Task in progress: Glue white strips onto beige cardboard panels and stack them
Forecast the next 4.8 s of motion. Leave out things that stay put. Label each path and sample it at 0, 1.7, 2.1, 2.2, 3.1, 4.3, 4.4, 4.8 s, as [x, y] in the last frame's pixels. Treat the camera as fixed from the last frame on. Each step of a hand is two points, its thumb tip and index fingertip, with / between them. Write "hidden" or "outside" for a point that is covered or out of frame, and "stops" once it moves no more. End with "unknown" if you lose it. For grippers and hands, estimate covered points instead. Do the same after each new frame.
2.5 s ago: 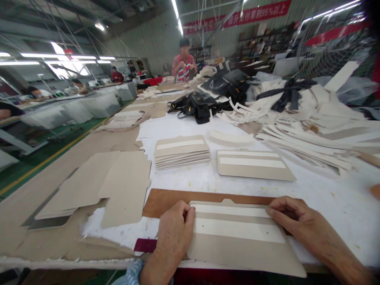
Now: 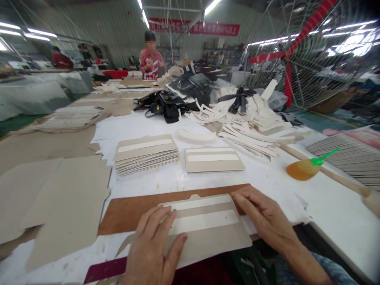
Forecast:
beige cardboard panel: [202, 229] [212, 205] [215, 159] [212, 160] [211, 158] [216, 159] stops
white strip: [198, 203] [207, 179] [213, 149] [210, 151] [209, 149] hidden hidden hidden
right hand: [239, 195]/[234, 201] [247, 190]/[244, 176] [236, 156]/[234, 150] [234, 156]/[233, 152] [223, 161]/[227, 152] unknown

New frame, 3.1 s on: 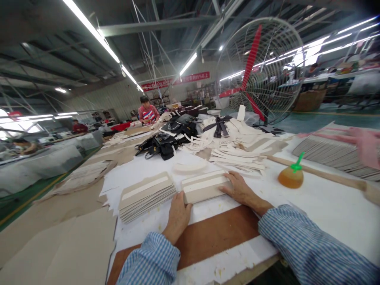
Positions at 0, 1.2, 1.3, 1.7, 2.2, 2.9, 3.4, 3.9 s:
beige cardboard panel: [146, 189] [148, 190] [148, 190] [144, 189] [203, 258] [206, 261] stops
glue bottle with green nozzle: [291, 177] [291, 177] [291, 177] [291, 177] [291, 177] [291, 177] [295, 177] [268, 192]
left hand: [195, 200]/[189, 192] [132, 205]/[129, 206] [131, 205]/[128, 206] [121, 200]/[120, 203] outside outside/[201, 279] unknown

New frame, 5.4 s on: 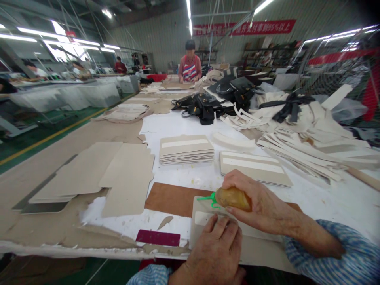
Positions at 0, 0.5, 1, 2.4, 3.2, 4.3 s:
beige cardboard panel: [243, 234] [245, 234] [244, 234] [235, 230] [232, 227] [235, 228]
glue bottle with green nozzle: [232, 199] [229, 190] [224, 186] [270, 191] [320, 205] [283, 196]
left hand: [251, 271]/[242, 229] [254, 271]/[242, 229] [253, 272]/[242, 231] [236, 263]/[240, 229] [232, 259]/[240, 228] [234, 257]/[241, 228]
right hand: [230, 204]/[225, 197] [221, 192]/[223, 187] [220, 187]/[222, 186] [264, 194]/[269, 195] [309, 199]/[313, 203] [275, 194]/[277, 194]

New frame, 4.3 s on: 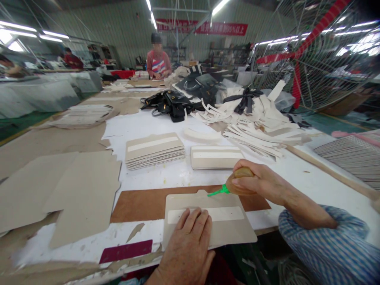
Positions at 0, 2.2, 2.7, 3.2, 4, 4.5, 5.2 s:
glue bottle with green nozzle: [240, 180] [299, 169] stops
white strip: hidden hidden [229, 177] [206, 226] [207, 199] stops
right hand: [234, 181]/[237, 180] [250, 148]/[252, 145] [250, 186]/[253, 196] [241, 225]/[238, 235] [236, 195]/[237, 198] stops

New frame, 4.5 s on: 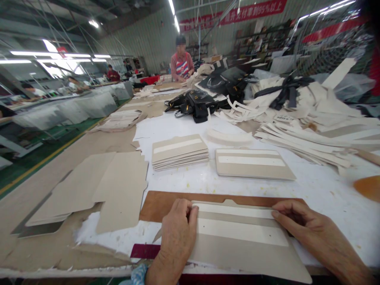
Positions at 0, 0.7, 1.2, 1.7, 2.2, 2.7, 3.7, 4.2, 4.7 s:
beige cardboard panel: [242, 237] [242, 238] [238, 233] [239, 233] [240, 233] [246, 239] [241, 242] [243, 241] [278, 164]
white strip: [235, 211] [235, 211] [231, 208] [229, 207] [228, 207] [232, 208] [233, 209] [229, 208] [252, 151]
left hand: [191, 208]/[192, 213] [192, 210]/[193, 211] [192, 208]/[196, 212] [192, 207]/[194, 211] [192, 206]/[194, 210] [224, 232]/[218, 210] [193, 230]/[189, 209] unknown
right hand: [273, 211]/[273, 213] [273, 211]/[274, 212] [273, 210]/[272, 212] [272, 210]/[272, 213] [271, 210]/[271, 218] [265, 221]/[251, 214] [286, 242]/[274, 222] [280, 235]/[276, 209] [284, 156]/[282, 149]

